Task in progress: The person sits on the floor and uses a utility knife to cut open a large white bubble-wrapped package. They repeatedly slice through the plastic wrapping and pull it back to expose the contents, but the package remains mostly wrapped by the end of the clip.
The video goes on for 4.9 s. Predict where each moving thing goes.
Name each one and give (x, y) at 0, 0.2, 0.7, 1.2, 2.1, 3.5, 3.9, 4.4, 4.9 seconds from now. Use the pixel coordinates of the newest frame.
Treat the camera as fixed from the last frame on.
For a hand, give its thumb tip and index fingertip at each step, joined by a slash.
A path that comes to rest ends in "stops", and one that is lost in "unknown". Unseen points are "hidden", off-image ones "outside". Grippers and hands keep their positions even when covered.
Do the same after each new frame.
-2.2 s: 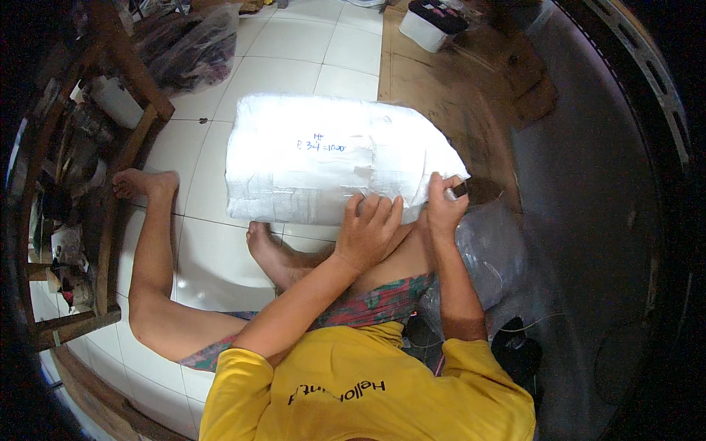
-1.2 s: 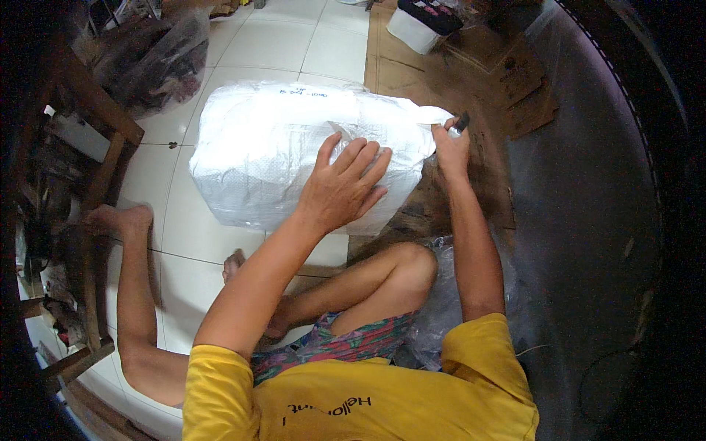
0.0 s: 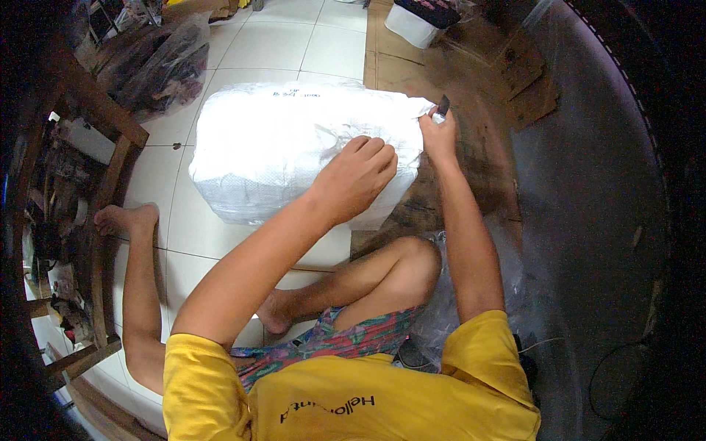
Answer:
large white wrapped package: (309, 152) (309, 152) (312, 146) (316, 140) (299, 136) (295, 130) (302, 133) (294, 134) (293, 137)
utility knife with white wrapped handle: (440, 114) (450, 105) (465, 109) (469, 124) (373, 153) (375, 149) (376, 150) (332, 203) (270, 210)
left hand: (378, 179)/(394, 158) (389, 181)/(400, 160) (396, 182)/(402, 164) (370, 172)/(375, 139) (301, 164)/(303, 154) (221, 140)/(201, 131) (231, 155)/(220, 153) (224, 155)/(222, 147) (216, 164)/(227, 158)
right hand: (423, 116)/(428, 112) (427, 103)/(432, 100) (441, 108)/(450, 107) (449, 119)/(461, 115) (356, 161)/(365, 126) (355, 155)/(363, 120) (356, 155)/(364, 122) (321, 217)/(324, 197) (256, 207)/(257, 211)

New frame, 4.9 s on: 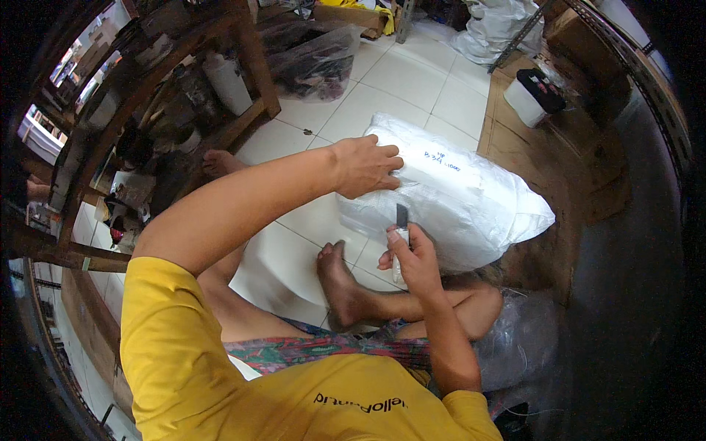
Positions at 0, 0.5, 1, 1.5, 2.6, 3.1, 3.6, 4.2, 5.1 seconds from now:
utility knife with white wrapped handle: (400, 238) (370, 227) (359, 220) (356, 219) (434, 208) (429, 210) (426, 210) (430, 211) (341, 225)
left hand: (374, 185)/(381, 183) (369, 189)/(383, 186) (365, 182)/(383, 180) (366, 178)/(377, 175) (372, 170)/(372, 158) (360, 157)/(369, 159) (369, 199)/(348, 171) (356, 181)/(352, 180) (361, 176)/(359, 169)
right hand: (393, 232)/(388, 233) (372, 208)/(363, 214) (364, 201)/(355, 208) (358, 200)/(352, 211) (426, 197)/(423, 196) (418, 204)/(417, 202) (414, 205)/(414, 201) (416, 206)/(418, 204) (343, 204)/(337, 217)

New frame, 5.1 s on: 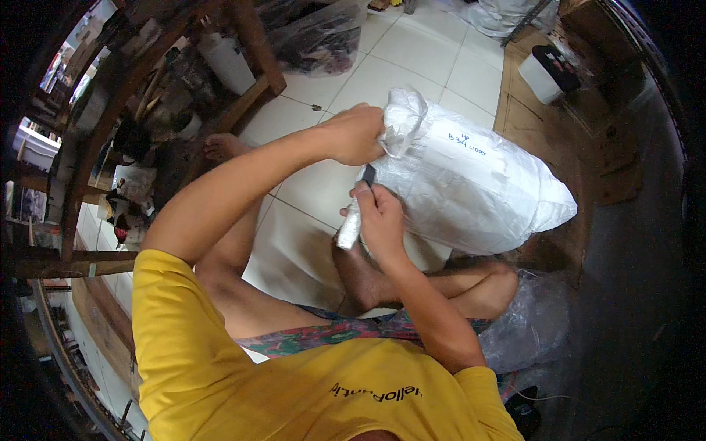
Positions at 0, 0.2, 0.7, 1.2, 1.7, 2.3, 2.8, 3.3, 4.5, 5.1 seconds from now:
utility knife with white wrapped handle: (357, 206) (352, 205) (351, 196) (403, 187) (390, 183) (378, 172) (407, 197) (379, 163) (480, 192) (458, 189)
left hand: (378, 154)/(375, 145) (381, 148)/(379, 141) (377, 140)/(376, 133) (365, 133)/(369, 135) (375, 158)/(375, 157) (369, 140)/(372, 142) (391, 142)/(390, 125) (383, 121)/(388, 115) (394, 153)/(418, 123) (393, 116)/(392, 108)
right hand: (359, 184)/(353, 197) (355, 183)/(350, 197) (355, 172)/(348, 188) (390, 178)/(393, 174) (370, 173)/(385, 170) (369, 166)/(378, 168) (382, 186)/(395, 188) (365, 160)/(383, 161) (463, 176)/(472, 165) (444, 178)/(446, 172)

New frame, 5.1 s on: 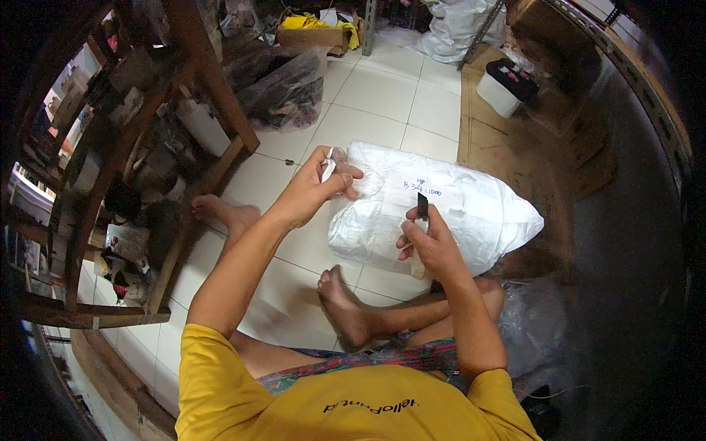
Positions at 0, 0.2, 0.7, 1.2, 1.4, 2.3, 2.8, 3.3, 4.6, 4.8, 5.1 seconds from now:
utility knife with white wrapped handle: (420, 228) (419, 234) (394, 238) (391, 237) (393, 229) (380, 223) (398, 221) (390, 214) (406, 209) stops
left hand: (349, 175)/(349, 166) (372, 199)/(379, 163) (364, 196)/(367, 186) (369, 198)/(368, 188) (370, 189)/(369, 184) (373, 184)/(368, 184) (375, 191)/(368, 173) (380, 178)/(374, 177) (270, 121)/(255, 118) (387, 174)/(391, 149) (358, 184)/(357, 176)
right hand: (404, 221)/(407, 214) (404, 226)/(403, 223) (388, 222)/(389, 226) (382, 223)/(389, 228) (387, 213)/(395, 222) (379, 204)/(390, 217) (393, 201)/(395, 209) (385, 198)/(400, 194) (404, 194)/(410, 182) stops

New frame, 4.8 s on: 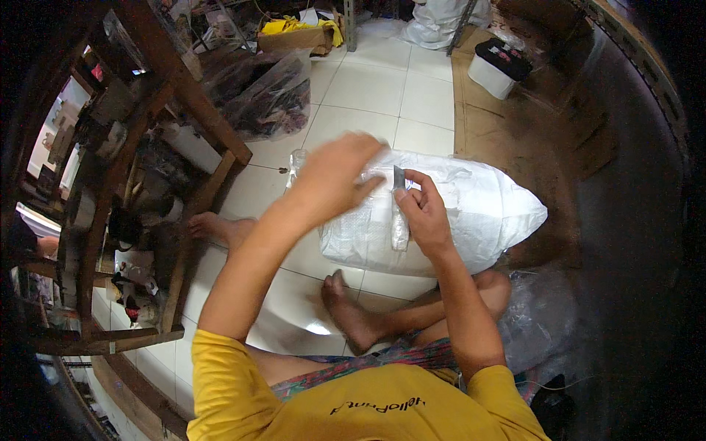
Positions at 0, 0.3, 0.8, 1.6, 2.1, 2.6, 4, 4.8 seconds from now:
utility knife with white wrapped handle: (399, 208) (400, 209) (397, 211) (395, 213) (372, 203) (364, 196) (420, 149) (440, 166)
left hand: (375, 175)/(376, 149) (349, 187)/(349, 178) (347, 179)/(333, 181) (356, 173)/(343, 183) (353, 168)/(339, 178) (355, 166)/(342, 176) (358, 177)/(359, 160) (350, 176)/(348, 169)
right hand: (397, 193)/(400, 178) (398, 195)/(401, 180) (394, 197)/(398, 181) (392, 201)/(398, 184) (369, 192)/(384, 176) (362, 180)/(374, 167) (401, 158)/(414, 152) (421, 158)/(420, 158)

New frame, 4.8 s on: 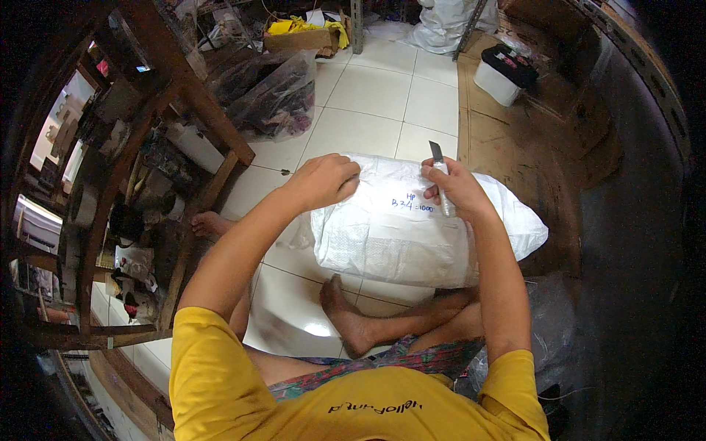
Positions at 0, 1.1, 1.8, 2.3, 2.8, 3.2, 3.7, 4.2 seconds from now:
utility knife with white wrapped handle: (442, 178) (440, 173) (391, 164) (399, 168) (401, 166) (407, 165) stops
left hand: (351, 185)/(350, 177) (351, 171)/(347, 169) (347, 176)/(357, 163) (344, 172)/(346, 166) (350, 166)/(352, 160) (335, 158)/(336, 162) (352, 158)/(336, 165) (337, 159)/(325, 165)
right hand: (423, 169)/(422, 169) (423, 177)/(429, 173) (376, 171)/(380, 167) (380, 171)/(383, 168) (384, 169)/(384, 163) (391, 169)/(391, 160) stops

